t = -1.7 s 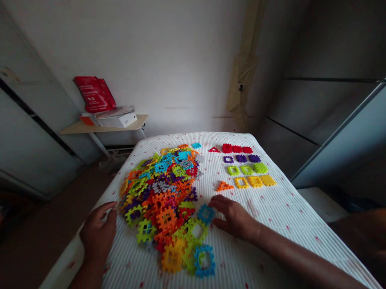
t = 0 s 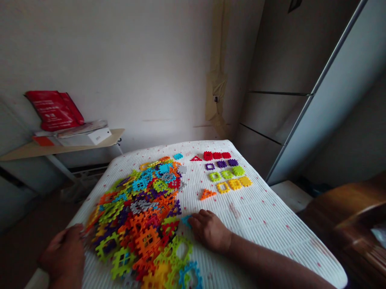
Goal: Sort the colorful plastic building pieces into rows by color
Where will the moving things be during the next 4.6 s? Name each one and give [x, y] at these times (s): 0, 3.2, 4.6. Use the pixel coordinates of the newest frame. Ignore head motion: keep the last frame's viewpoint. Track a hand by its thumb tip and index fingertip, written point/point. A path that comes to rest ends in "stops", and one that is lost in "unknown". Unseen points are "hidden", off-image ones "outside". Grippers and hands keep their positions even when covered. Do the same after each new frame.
blue square tile with window cutout: [188, 221] [244, 197] [246, 198]
right hand: [192, 229]/[191, 228] [250, 203]/[241, 197] [172, 170]/[169, 169]

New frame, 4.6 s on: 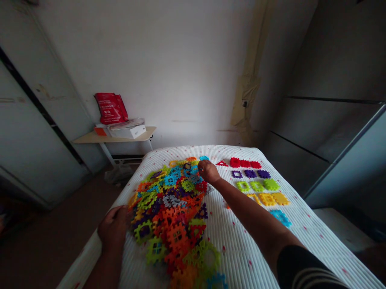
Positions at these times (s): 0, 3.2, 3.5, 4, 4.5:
solid blue square tile: [204, 158] [204, 158] [205, 159] [209, 159] [218, 214]
right hand: [202, 171]/[199, 170] [209, 160]/[203, 158] [209, 162]/[206, 161] [213, 160]/[211, 158] [225, 210]/[217, 208]

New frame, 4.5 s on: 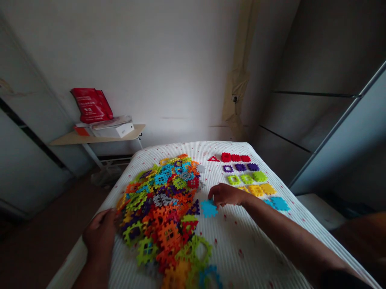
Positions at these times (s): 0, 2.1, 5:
solid blue square tile: [209, 209] [283, 202] [282, 203]
blue square tile with round hole: [210, 279] [210, 279] [255, 209]
right hand: [216, 204]/[208, 203] [288, 209]/[275, 198] [258, 215]/[248, 201]

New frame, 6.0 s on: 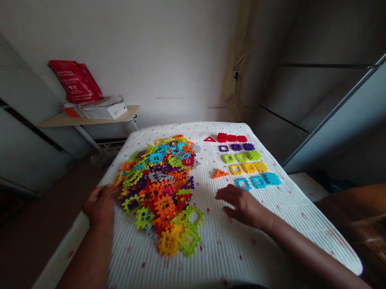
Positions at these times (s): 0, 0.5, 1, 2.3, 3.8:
green square tile with round hole: [194, 217] [191, 215] [192, 212] [194, 205] [216, 204]
right hand: [227, 207]/[216, 201] [201, 224]/[201, 222] [203, 227]/[203, 218] [203, 209]/[202, 210] [224, 206]/[222, 200]

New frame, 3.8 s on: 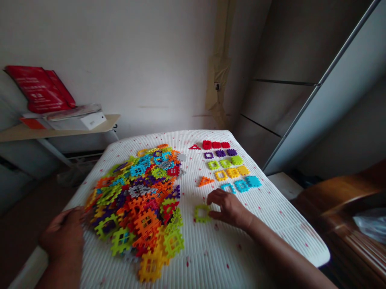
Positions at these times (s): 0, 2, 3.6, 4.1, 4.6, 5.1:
green square tile with round hole: [203, 214] [214, 192] [213, 163] stops
right hand: [209, 214]/[208, 208] [217, 200]/[210, 184] [218, 169]/[210, 159] [213, 170]/[209, 166] [188, 225]/[176, 222] [176, 225]/[170, 220]

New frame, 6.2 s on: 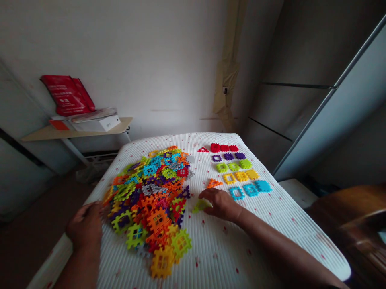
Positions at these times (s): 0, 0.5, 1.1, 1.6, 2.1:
green triangle tile: [200, 206] [199, 203] [209, 169] stops
right hand: [207, 210]/[199, 201] [204, 205]/[196, 195] [213, 172]/[207, 165] [213, 173]/[208, 167] [219, 186]/[214, 181]

